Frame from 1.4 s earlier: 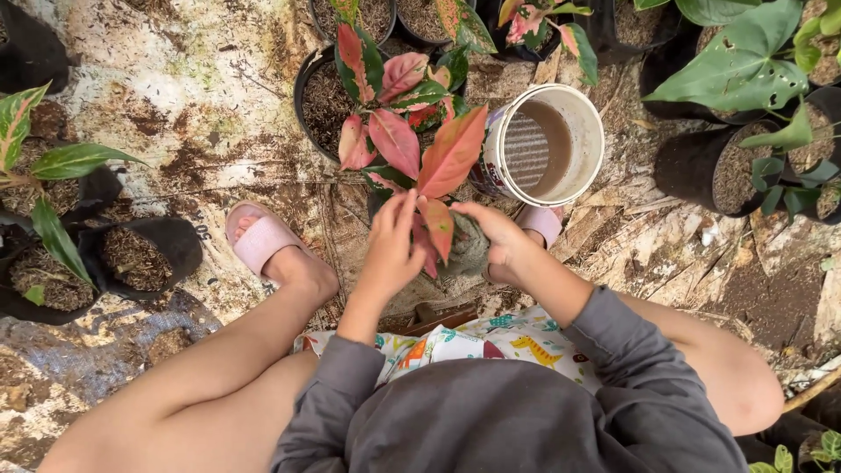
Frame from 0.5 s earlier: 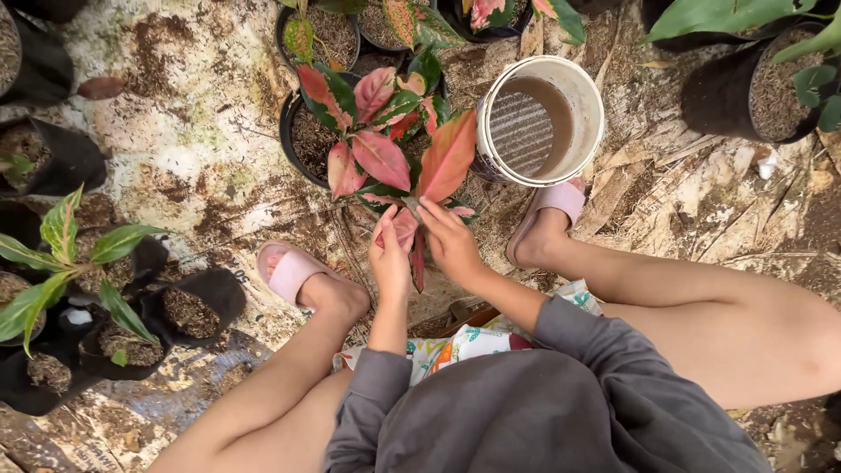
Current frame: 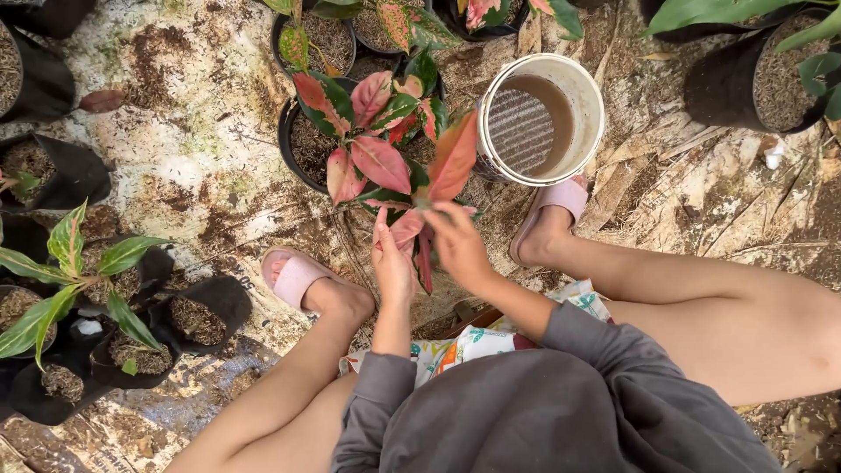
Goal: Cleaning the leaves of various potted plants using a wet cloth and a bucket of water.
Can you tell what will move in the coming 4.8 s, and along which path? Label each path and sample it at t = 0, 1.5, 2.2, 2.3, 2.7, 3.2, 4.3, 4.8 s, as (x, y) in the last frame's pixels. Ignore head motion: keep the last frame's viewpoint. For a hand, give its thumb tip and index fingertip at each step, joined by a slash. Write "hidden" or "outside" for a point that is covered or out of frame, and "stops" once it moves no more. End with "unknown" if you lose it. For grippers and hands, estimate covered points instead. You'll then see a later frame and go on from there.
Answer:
grey-green wet cloth: (423, 201) (452, 271) (449, 279) (462, 288) (462, 281) (454, 278) (424, 251) (471, 279)
left hand: (381, 224)/(381, 205) (406, 232)/(415, 210) (438, 255)/(432, 242) (443, 250)/(436, 234) (433, 247)/(440, 244) (417, 248)/(428, 238) (401, 245)/(423, 233) (429, 245)/(425, 239)
right hand: (440, 228)/(422, 210) (448, 230)/(439, 243) (452, 291)/(437, 278) (463, 277)/(450, 265) (444, 256)/(453, 259) (427, 254)/(423, 236) (436, 256)/(419, 250) (479, 256)/(466, 254)

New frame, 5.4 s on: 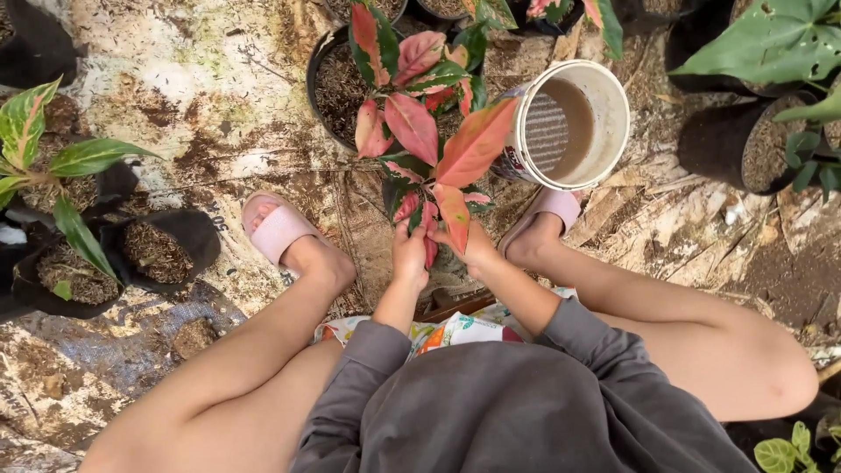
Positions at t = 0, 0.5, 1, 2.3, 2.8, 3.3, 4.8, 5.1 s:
grey-green wet cloth: (445, 260) (448, 272) (451, 277) (522, 231) (482, 250) (431, 245) (441, 252) (457, 263)
small potted plant with a large orange-red leaf: (428, 189) (428, 189) (428, 189) (399, 199) (413, 217) (417, 210) stops
left hand: (421, 223)/(420, 219) (432, 223)/(424, 222) (423, 217)/(399, 221) (354, 226)/(368, 218) (395, 257)/(378, 248) (410, 239)/(405, 233) (409, 237)/(417, 238) (413, 240)/(417, 242)
right hand: (415, 235)/(436, 219) (440, 231)/(442, 234) (444, 274)/(445, 263) (528, 239)/(522, 223) (488, 247)/(480, 234) (442, 250)/(427, 243) (457, 267)/(436, 267) (442, 232)/(449, 238)

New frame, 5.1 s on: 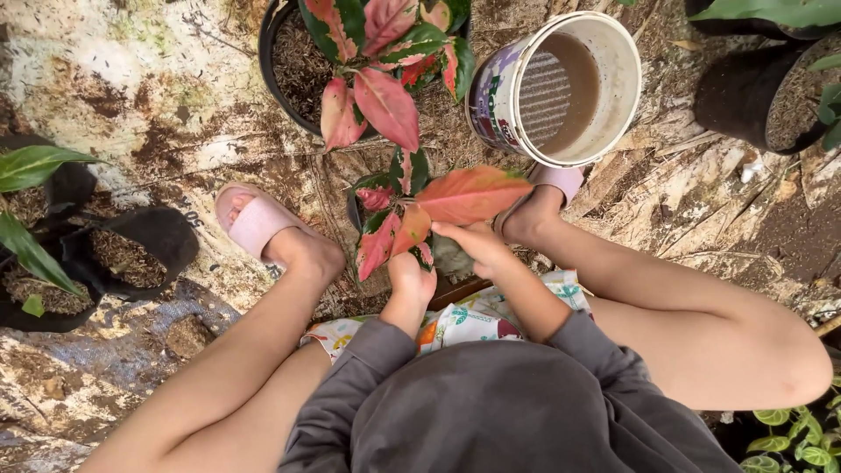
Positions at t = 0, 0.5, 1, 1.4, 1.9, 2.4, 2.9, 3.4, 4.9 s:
grey-green wet cloth: (451, 255) (434, 247) (438, 243) (436, 227) (438, 240) (508, 220) (550, 185) (536, 192) (439, 219)
small potted plant with a large orange-red leaf: (401, 206) (401, 206) (401, 206) (401, 206) (401, 206) (405, 199) (378, 197) (379, 207) (379, 207)
left hand: (404, 229)/(409, 229) (409, 229)/(406, 227) (415, 222)/(406, 220) (411, 222)/(391, 218) (418, 228)/(397, 221) (408, 211)/(379, 191) (337, 191)/(324, 159) (390, 268)/(383, 257) (390, 245)/(411, 229)
right hand: (431, 225)/(442, 226) (402, 222)/(418, 214) (407, 208)/(417, 218) (419, 220)/(432, 213) (431, 228)/(457, 246) (518, 207)/(516, 210) (576, 170)/(563, 164) (585, 183)/(547, 166) (431, 265)/(413, 252)

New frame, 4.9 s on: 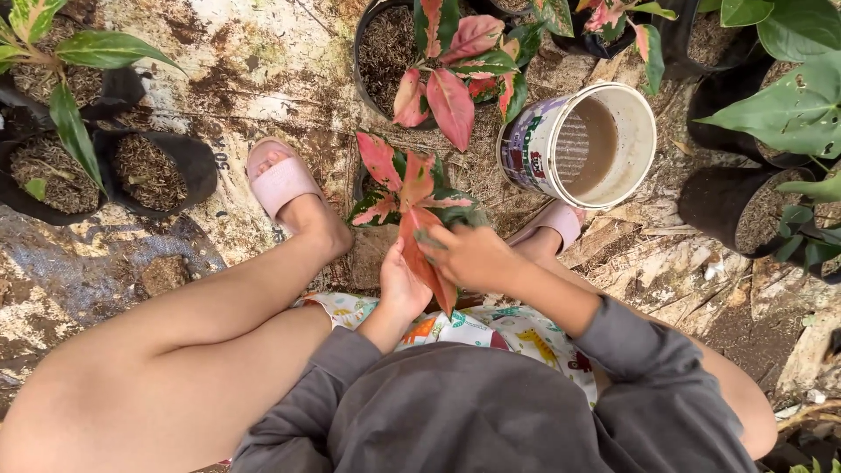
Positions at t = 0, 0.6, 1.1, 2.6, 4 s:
grey-green wet cloth: (460, 223) (439, 238) (452, 249) (456, 232) (480, 257)
left hand: (398, 236)/(422, 228) (371, 235)/(410, 221) (377, 231)/(415, 225) (396, 227)/(425, 226) (399, 228)/(424, 228)
right hand: (440, 262)/(424, 246) (438, 272)/(415, 263) (453, 288)/(429, 280) (447, 270)/(425, 257) (496, 295)/(484, 304)

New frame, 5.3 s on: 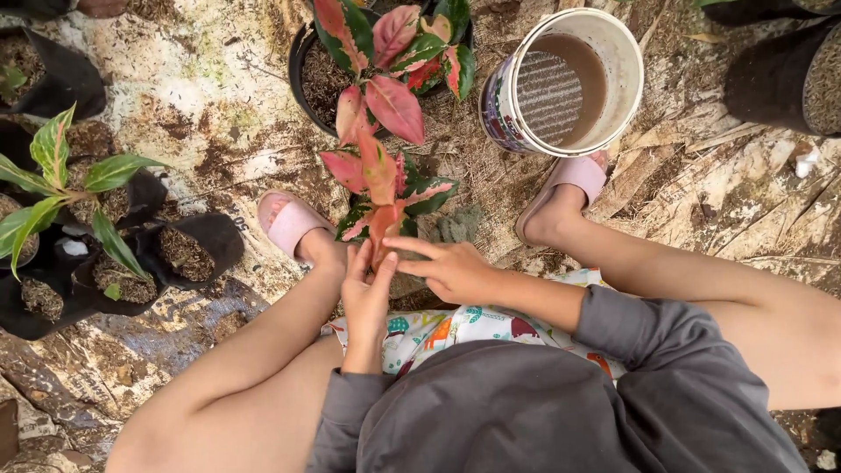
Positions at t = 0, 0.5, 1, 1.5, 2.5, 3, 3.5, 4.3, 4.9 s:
grey-green wet cloth: (451, 230) (427, 232) (426, 235) (387, 231) (418, 235) (431, 248) (460, 253) (461, 239) (430, 203)
left hand: (394, 254)/(364, 237) (388, 275)/(376, 242) (400, 274)/(386, 249) (396, 291)/(385, 248) (391, 295)/(376, 251) (381, 278)/(379, 245) (376, 270)/(384, 242) (420, 182)/(407, 185) (421, 163)/(433, 161)
right hand: (433, 268)/(393, 264) (417, 257)/(397, 249) (431, 225)/(419, 211) (409, 236)/(378, 225) (416, 262)/(384, 253) (418, 285)/(388, 289) (474, 238)/(467, 219) (467, 223)/(470, 212) (404, 218)/(395, 214)

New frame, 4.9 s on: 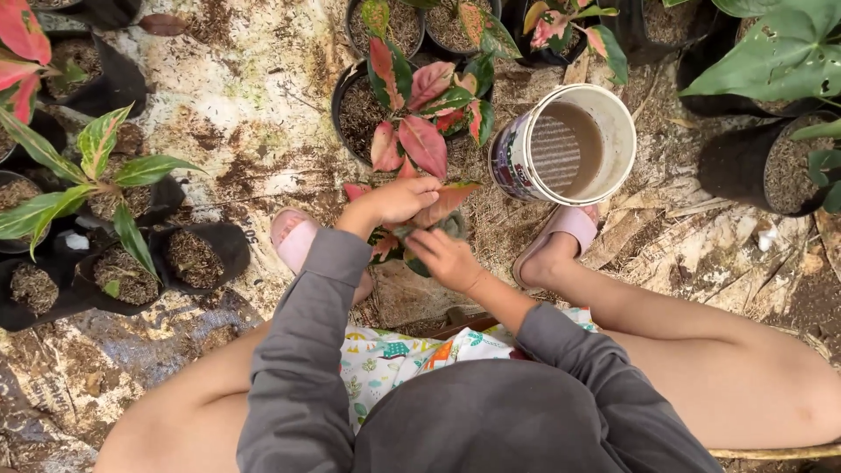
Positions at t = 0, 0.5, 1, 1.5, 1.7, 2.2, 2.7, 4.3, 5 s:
grey-green wet cloth: (440, 233) (450, 229) (502, 216) (483, 221) (473, 227) (440, 227) (511, 222) (469, 234) (471, 236)
left hand: (437, 195)/(447, 195) (441, 200)/(450, 203) (435, 213)/(450, 221) (361, 286)/(366, 294) (383, 246)/(367, 215) (368, 241)/(370, 213) (399, 288)/(384, 286) (436, 342)/(426, 313) (393, 264)/(403, 247)
right hand: (413, 243)/(406, 238) (416, 241)/(407, 235) (546, 193)/(543, 171) (485, 200)/(482, 184) (475, 218)/(469, 202) (439, 258)/(427, 252) (547, 196)/(537, 185) (463, 241)/(447, 233) (445, 274)/(423, 279)

